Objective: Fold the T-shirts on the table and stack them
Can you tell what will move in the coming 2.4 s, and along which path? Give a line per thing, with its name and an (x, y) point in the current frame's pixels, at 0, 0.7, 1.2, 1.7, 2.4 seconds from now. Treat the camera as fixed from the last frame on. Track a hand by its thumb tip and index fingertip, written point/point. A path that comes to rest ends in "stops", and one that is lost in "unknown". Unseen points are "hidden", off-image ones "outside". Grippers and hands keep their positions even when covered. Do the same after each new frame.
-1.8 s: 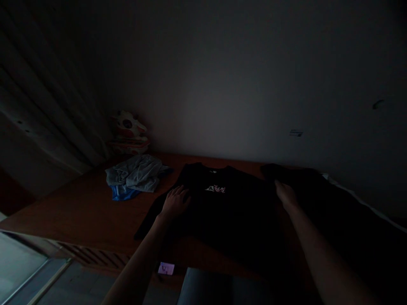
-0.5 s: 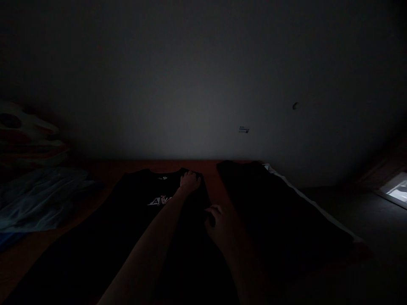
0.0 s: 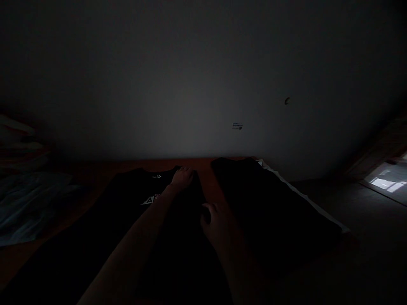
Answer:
black T-shirt with chest logo: (140, 236) (135, 242) (138, 239) (147, 236) (137, 237)
left hand: (192, 176)/(193, 174) (168, 194)/(176, 188) (168, 188)/(172, 187) (168, 190)/(170, 188) (172, 196)/(176, 189)
right hand: (205, 215)/(201, 206) (187, 215)/(192, 213) (189, 203)/(191, 209) (189, 182)/(190, 177) (186, 209)/(188, 200)

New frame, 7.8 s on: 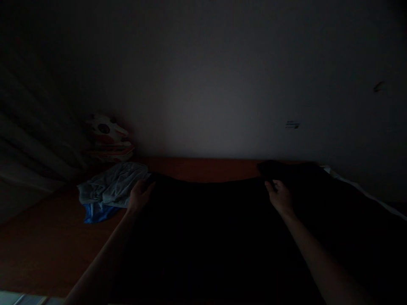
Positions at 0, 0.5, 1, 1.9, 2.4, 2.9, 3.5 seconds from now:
black T-shirt with chest logo: (211, 237) (207, 240) (203, 236) (201, 228) (228, 229) (346, 229) (347, 226)
left hand: (155, 184)/(151, 183) (190, 193)/(190, 187) (170, 197)/(172, 190) unknown
right hand: (265, 183)/(267, 182) (228, 193)/(228, 189) (235, 194)/(241, 185) (253, 204)/(255, 197) (292, 216)/(287, 217) outside (261, 212)/(257, 204)

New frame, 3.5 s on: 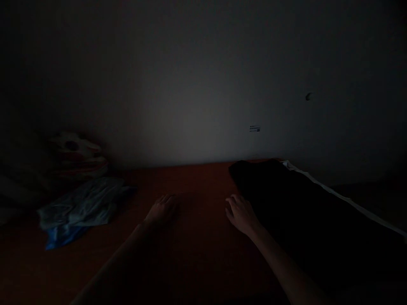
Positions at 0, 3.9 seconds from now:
gray T-shirt: (84, 203) (183, 201)
left hand: (176, 204)/(179, 203) (130, 185)/(139, 188)

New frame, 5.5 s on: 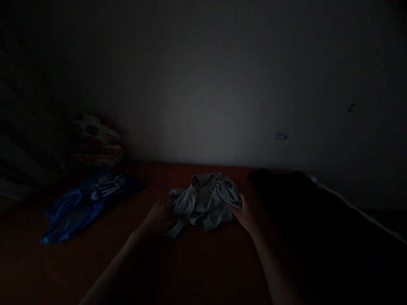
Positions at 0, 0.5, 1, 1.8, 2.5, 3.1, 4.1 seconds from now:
gray T-shirt: (203, 202) (201, 218) (200, 230) (198, 250) (196, 240) (194, 232) (196, 232)
left hand: (180, 217)/(177, 201) (148, 183)/(156, 188) unknown
right hand: (228, 204)/(233, 196) (241, 198)/(243, 196) (247, 203)/(246, 196) (218, 210)/(218, 209) (235, 207)/(235, 200) (230, 204)/(234, 195) outside/(258, 275)

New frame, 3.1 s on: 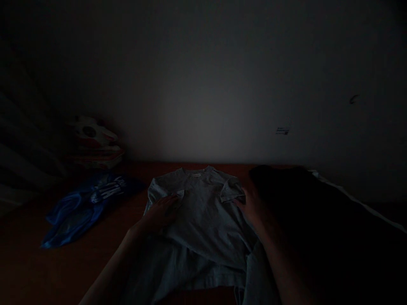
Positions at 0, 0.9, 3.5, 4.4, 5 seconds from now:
gray T-shirt: (197, 230) (199, 231) (200, 237) (201, 235) (203, 237)
left hand: (177, 214)/(179, 200) (125, 226)/(129, 219) (144, 222)/(146, 210) unknown
right hand: (232, 201)/(236, 192) outside/(262, 272) (256, 246)/(249, 231) (242, 242)/(240, 225) (242, 240)/(240, 225)

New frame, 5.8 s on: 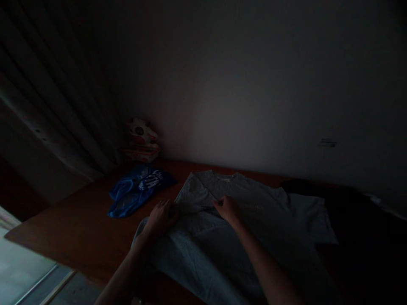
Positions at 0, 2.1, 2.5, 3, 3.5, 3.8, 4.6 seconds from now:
left hand: (177, 211)/(175, 209) (204, 191)/(204, 186) (205, 197)/(204, 191) (212, 205)/(207, 192) (211, 205)/(206, 193) (211, 204)/(208, 195) (237, 194)/(236, 192)
right hand: (214, 201)/(218, 202) (233, 196)/(234, 195) (245, 192)/(245, 194) (266, 194)/(268, 194) (309, 211)/(314, 213) (294, 199)/(293, 195) (294, 234)/(286, 228)

